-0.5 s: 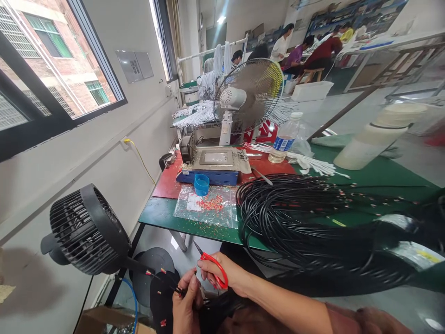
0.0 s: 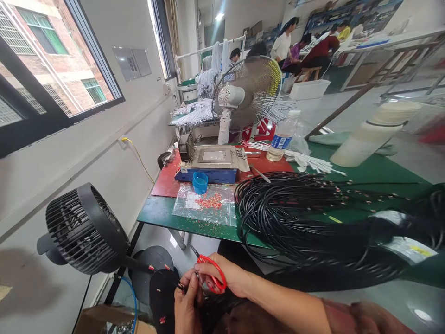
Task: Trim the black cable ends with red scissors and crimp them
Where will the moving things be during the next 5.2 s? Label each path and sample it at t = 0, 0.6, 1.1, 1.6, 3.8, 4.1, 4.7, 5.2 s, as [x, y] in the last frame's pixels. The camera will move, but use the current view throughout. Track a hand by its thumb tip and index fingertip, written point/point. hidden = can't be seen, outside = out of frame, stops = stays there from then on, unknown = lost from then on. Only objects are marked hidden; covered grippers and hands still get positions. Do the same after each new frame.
red-handled scissors: [209, 268] [209, 274] [209, 275] [209, 276] [204, 270] [217, 180] [204, 172] [205, 171]
single black cable: [199, 281] [197, 282] [195, 282] [196, 283] [206, 291] [232, 220] [223, 207] [222, 204]
right hand: [194, 267]/[204, 283] [192, 261]/[200, 285] [193, 266]/[199, 288] [193, 264]/[200, 290] [202, 265]/[205, 268] [206, 178]/[207, 180] [204, 170]/[206, 174] [205, 171]/[207, 173]

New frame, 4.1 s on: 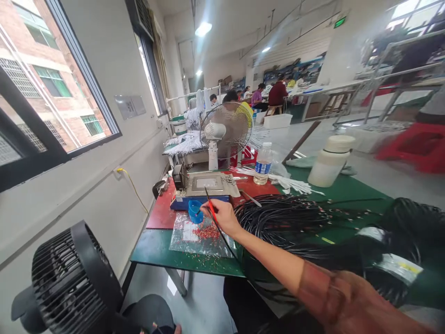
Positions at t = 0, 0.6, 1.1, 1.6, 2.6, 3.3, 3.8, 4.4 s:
red-handled scissors: [212, 210] [200, 201] [200, 200] [210, 172] [208, 174] stops
single black cable: [232, 252] [221, 237] [220, 235] [226, 211] [223, 212] stops
left hand: [175, 288]/[183, 282] [160, 200]/[168, 192] [163, 188]/[169, 180] [162, 186]/[170, 180] [174, 222]/[174, 216] [164, 184]/[169, 181] [163, 184]/[170, 181] [172, 177]/[166, 172]
right hand: [202, 208]/[202, 210] [199, 199]/[202, 203] [200, 200]/[202, 202] [208, 171]/[210, 174] [208, 173]/[210, 177] stops

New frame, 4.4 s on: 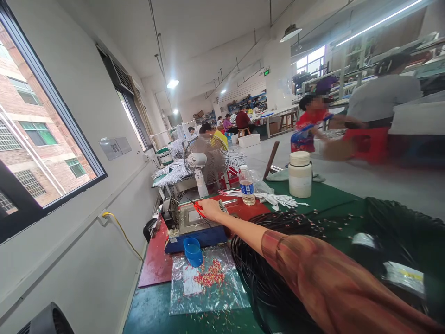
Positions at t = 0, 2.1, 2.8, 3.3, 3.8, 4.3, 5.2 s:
red-handled scissors: [198, 208] [261, 327] outside outside outside outside outside
right hand: [198, 208]/[201, 210] outside/[246, 330] outside outside outside outside outside

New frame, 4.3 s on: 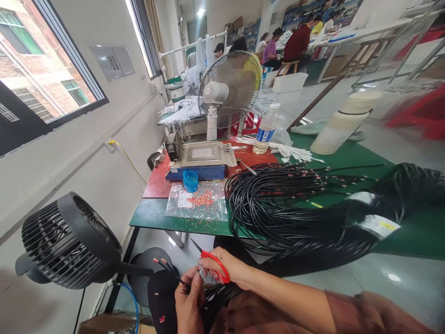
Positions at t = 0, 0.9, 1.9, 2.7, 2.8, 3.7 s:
red-handled scissors: [214, 263] [212, 276] [210, 274] [210, 276] [211, 275] [211, 269]
left hand: [198, 273]/[198, 270] [194, 274]/[201, 290] [194, 273]/[199, 285] [192, 273]/[197, 288] [193, 273]/[198, 288] [195, 273]/[198, 280]
right hand: [198, 258]/[206, 275] [196, 269]/[205, 285] [195, 271]/[205, 287] [196, 271]/[204, 288] [196, 269]/[204, 287] [196, 264]/[205, 283]

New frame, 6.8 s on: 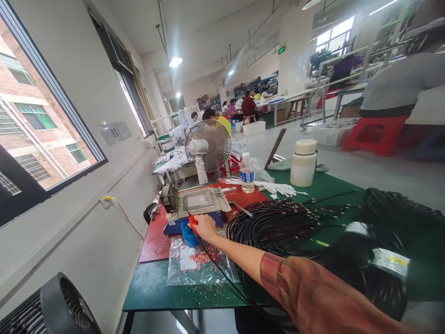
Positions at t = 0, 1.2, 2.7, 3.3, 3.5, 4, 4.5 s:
red-handled scissors: [193, 223] [199, 189] [195, 194] stops
single black cable: [220, 270] [219, 224] [215, 225] stops
right hand: [189, 223]/[194, 225] [195, 190]/[200, 191] [193, 194]/[198, 196] stops

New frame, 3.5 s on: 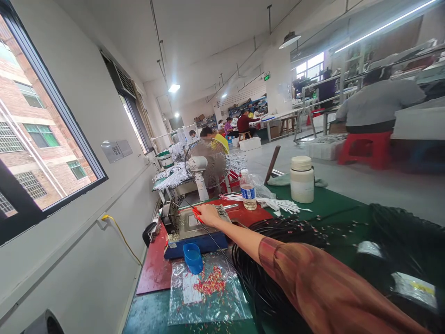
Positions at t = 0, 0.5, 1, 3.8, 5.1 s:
red-handled scissors: [197, 213] [199, 213] [197, 214] [262, 302] hidden
left hand: [153, 262]/[155, 254] [141, 240]/[148, 232] [156, 232]/[154, 228] unknown
right hand: [196, 214]/[200, 215] [197, 214]/[200, 215] [196, 215]/[200, 216] [260, 301]/[262, 307] unknown

